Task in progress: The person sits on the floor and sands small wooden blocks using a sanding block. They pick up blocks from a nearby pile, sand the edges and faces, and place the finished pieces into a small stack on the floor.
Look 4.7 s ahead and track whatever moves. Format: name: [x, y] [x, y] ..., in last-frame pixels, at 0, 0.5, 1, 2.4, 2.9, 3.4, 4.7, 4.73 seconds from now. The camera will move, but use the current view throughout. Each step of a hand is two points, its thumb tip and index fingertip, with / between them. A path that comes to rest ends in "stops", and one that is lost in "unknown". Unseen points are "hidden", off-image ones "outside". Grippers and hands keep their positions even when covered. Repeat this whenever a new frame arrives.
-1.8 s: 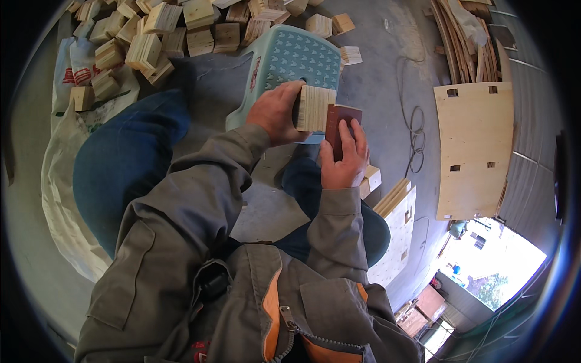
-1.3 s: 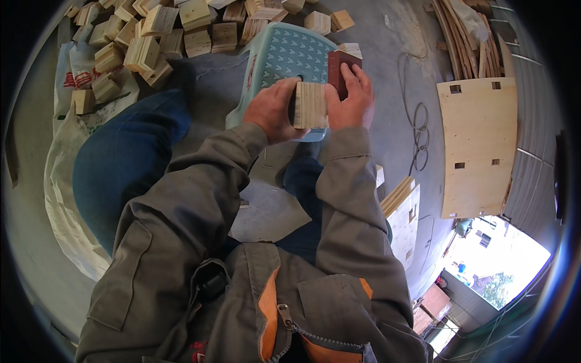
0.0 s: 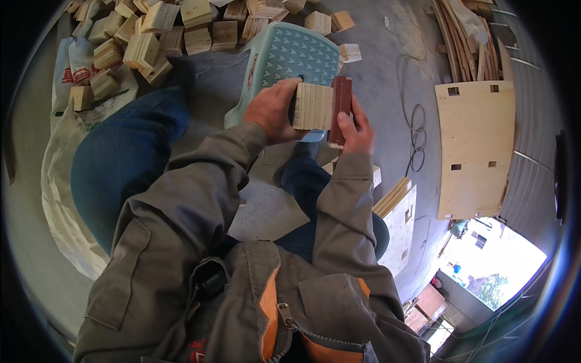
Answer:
reddish-brown sanding block: [340, 111] [337, 129] [341, 88] [342, 94] [340, 115] [346, 79] [347, 85] [346, 85]
right hand: [339, 115]/[350, 96] [340, 134]/[345, 113] [340, 89]/[348, 73] [324, 110]/[341, 88] [325, 132]/[339, 108] [331, 92]/[347, 71] [329, 97]/[346, 76] [328, 100]/[345, 78]

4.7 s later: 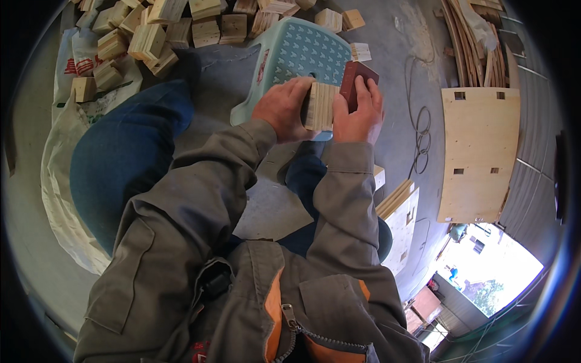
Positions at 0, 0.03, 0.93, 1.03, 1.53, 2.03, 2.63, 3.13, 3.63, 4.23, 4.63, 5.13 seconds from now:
reddish-brown sanding block: [358, 85] [357, 86] [354, 81] [356, 74] [351, 97] [348, 100] [356, 79] [343, 107] [350, 83] [348, 96] [344, 119] [353, 65]
right hand: [339, 97]/[357, 77] [338, 100]/[357, 79] [338, 95]/[353, 75] [341, 88]/[355, 68] [330, 113]/[350, 89] [330, 115]/[349, 93] [338, 90]/[356, 70] [323, 125]/[343, 101] [333, 97]/[351, 76] [329, 112]/[348, 89] [323, 135]/[343, 112] [338, 78]/[353, 59]

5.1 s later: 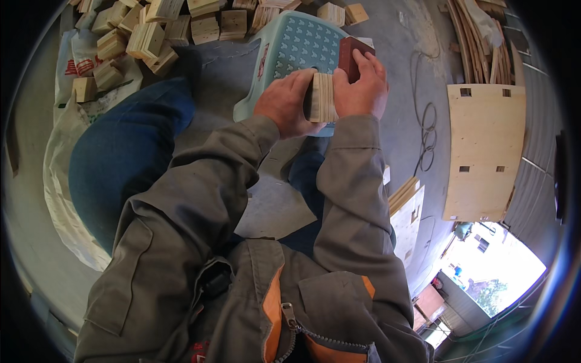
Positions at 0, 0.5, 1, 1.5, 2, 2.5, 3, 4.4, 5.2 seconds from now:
layered plywood block: [322, 98] [321, 102] [317, 101] [314, 101] [329, 83] hidden hidden [338, 52] [332, 68]
reddish-brown sanding block: [355, 59] [348, 102] [343, 90] [343, 70] [329, 112] [331, 70] [333, 73] [325, 76] [326, 88]
left hand: [319, 121]/[317, 70] [319, 123]/[317, 75] [316, 120]/[315, 74] [316, 122]/[316, 76] [314, 117]/[315, 74] [312, 111]/[315, 71] [313, 115]/[315, 72] [309, 107]/[310, 71] [309, 112]/[309, 69]
right hand: [339, 72]/[355, 52] [326, 121]/[346, 97] [323, 106]/[339, 81] [321, 87]/[337, 63] [309, 134]/[325, 105] [312, 91]/[327, 62] [310, 94]/[327, 65] [306, 96]/[320, 68] [304, 113]/[320, 80]

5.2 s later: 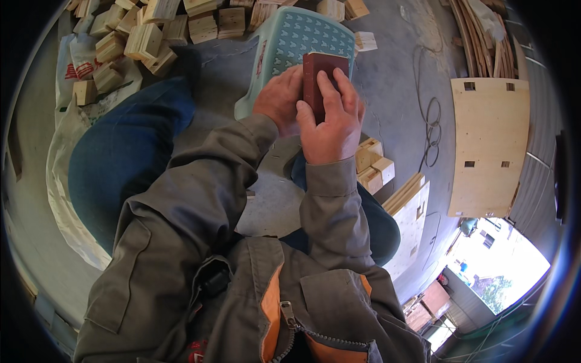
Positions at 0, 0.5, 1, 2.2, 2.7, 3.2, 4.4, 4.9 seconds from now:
layered plywood block: [332, 63] [328, 74] [343, 77] [317, 86] [278, 67] [287, 74] [318, 86] [304, 79]
reddish-brown sanding block: [324, 83] [324, 106] [320, 95] [415, 119] [439, 109] [432, 110] [418, 119] [413, 122]
left hand: [309, 108]/[307, 65] [309, 103]/[310, 67] [309, 102]/[306, 66] [307, 111]/[298, 57] [269, 80]/[269, 38] [288, 101]/[286, 54] [304, 116]/[307, 49] [295, 109]/[289, 43]
right hand: [303, 109]/[318, 76] [302, 131]/[317, 99] [302, 117]/[314, 86] [395, 127]/[417, 111] [415, 124]/[437, 110] [416, 131]/[427, 116] [404, 136]/[421, 114] [401, 138]/[416, 116]

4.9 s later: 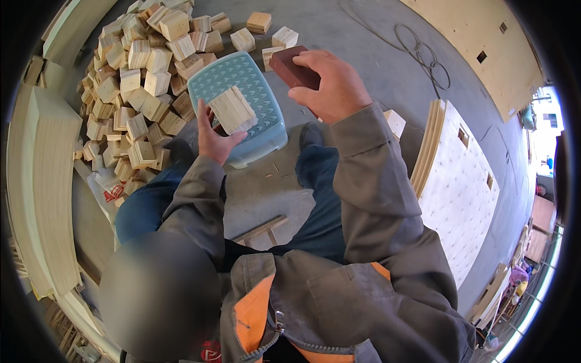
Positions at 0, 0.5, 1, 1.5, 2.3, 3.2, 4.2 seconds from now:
reddish-brown sanding block: [295, 70] [284, 79] [261, 100] [279, 88] [289, 88] [282, 90] [283, 94]
left hand: [244, 135]/[203, 99] [252, 137]/[220, 105] [259, 133]/[221, 103] [261, 133]/[222, 105] [248, 120]/[245, 117] [251, 127]/[255, 121] [255, 123]/[252, 122]
right hand: [295, 91]/[298, 62] [286, 100]/[288, 69] [267, 124]/[262, 93] [280, 109]/[281, 80] [290, 109]/[292, 78] [284, 113]/[285, 82] [285, 116]/[285, 87]

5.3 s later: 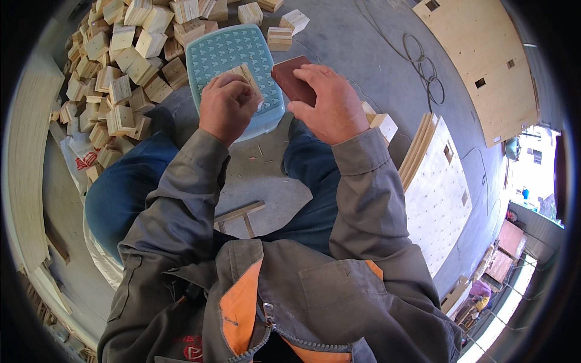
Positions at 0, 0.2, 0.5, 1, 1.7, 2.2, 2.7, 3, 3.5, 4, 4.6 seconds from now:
layered plywood block: [243, 83] [243, 83] [239, 89] [240, 90] [234, 95] [238, 92] [232, 95] [246, 89] [244, 90] [237, 92] [236, 87]
reddish-brown sanding block: [295, 82] [295, 82] [296, 81] [283, 79] [244, 91] [259, 86] [246, 94] [278, 83] [271, 88] [253, 93] [248, 97]
left hand: [256, 100]/[249, 97] [254, 98]/[249, 97] [246, 90]/[226, 69] [252, 123]/[212, 73] [251, 114]/[221, 75] [251, 115]/[220, 75] [251, 112]/[221, 75] [254, 115]/[224, 74] [254, 114]/[224, 75] stops
right hand: [294, 105]/[298, 73] [295, 105]/[299, 74] [295, 104]/[300, 73] [280, 101]/[287, 68] [249, 116]/[244, 86] [259, 111]/[258, 81] [250, 119]/[243, 91] [270, 108]/[270, 79] [266, 110]/[269, 82] [254, 117]/[249, 89] [248, 121]/[244, 93]

